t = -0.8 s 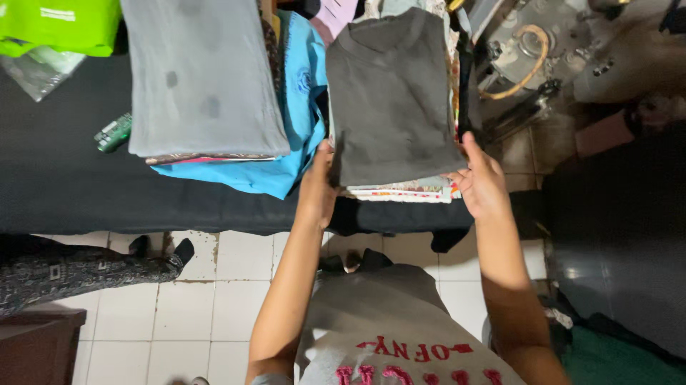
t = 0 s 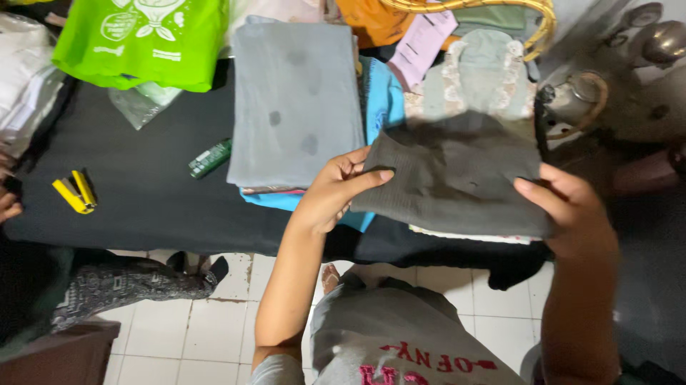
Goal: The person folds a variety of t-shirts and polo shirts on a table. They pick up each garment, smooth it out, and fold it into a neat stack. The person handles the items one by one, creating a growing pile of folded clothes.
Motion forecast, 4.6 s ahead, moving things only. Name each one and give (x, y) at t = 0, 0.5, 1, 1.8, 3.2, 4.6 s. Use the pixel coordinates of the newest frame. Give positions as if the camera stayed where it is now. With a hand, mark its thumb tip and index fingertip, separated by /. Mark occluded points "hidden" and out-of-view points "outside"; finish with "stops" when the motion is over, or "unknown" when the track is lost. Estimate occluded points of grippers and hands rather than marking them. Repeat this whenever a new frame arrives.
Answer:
dark gray folded V-neck shirt: (456, 173) (347, 25) (301, 101) (299, 135) stops
left hand: (384, 175)/(392, 147) (246, 15)/outside (250, 148)/(240, 135) (243, 153)/(225, 126) (417, 234)/(419, 197) (436, 265)/(437, 258)
right hand: (525, 195)/(517, 173) (441, 23)/(433, 8) (350, 149)/(360, 137) (340, 151)/(355, 128) (443, 227)/(464, 201) (559, 295)/(565, 269)

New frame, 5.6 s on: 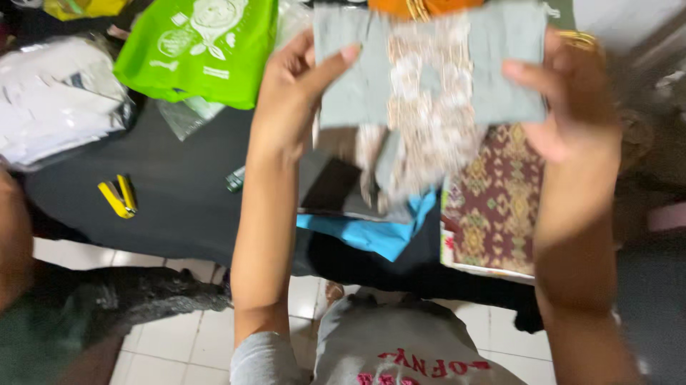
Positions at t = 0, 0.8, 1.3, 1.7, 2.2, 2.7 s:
pale green lace-trimmed garment: (427, 94) (339, 133) (336, 138) stops
small green spray bottle: (236, 179) (236, 179) (236, 179) (236, 179) (273, 181) (383, 189)
left hand: (355, 54)/(350, 20) (284, 176)/(274, 143) (294, 187)/(273, 156) (284, 199)/(273, 172) (274, 199)/(254, 174) (341, 201)/(336, 173)
right hand: (529, 70)/(513, 36) (383, 197)/(393, 175) (361, 201)/(375, 171) (323, 212)/(324, 185) (286, 206)/(295, 168) (391, 170)/(387, 138)

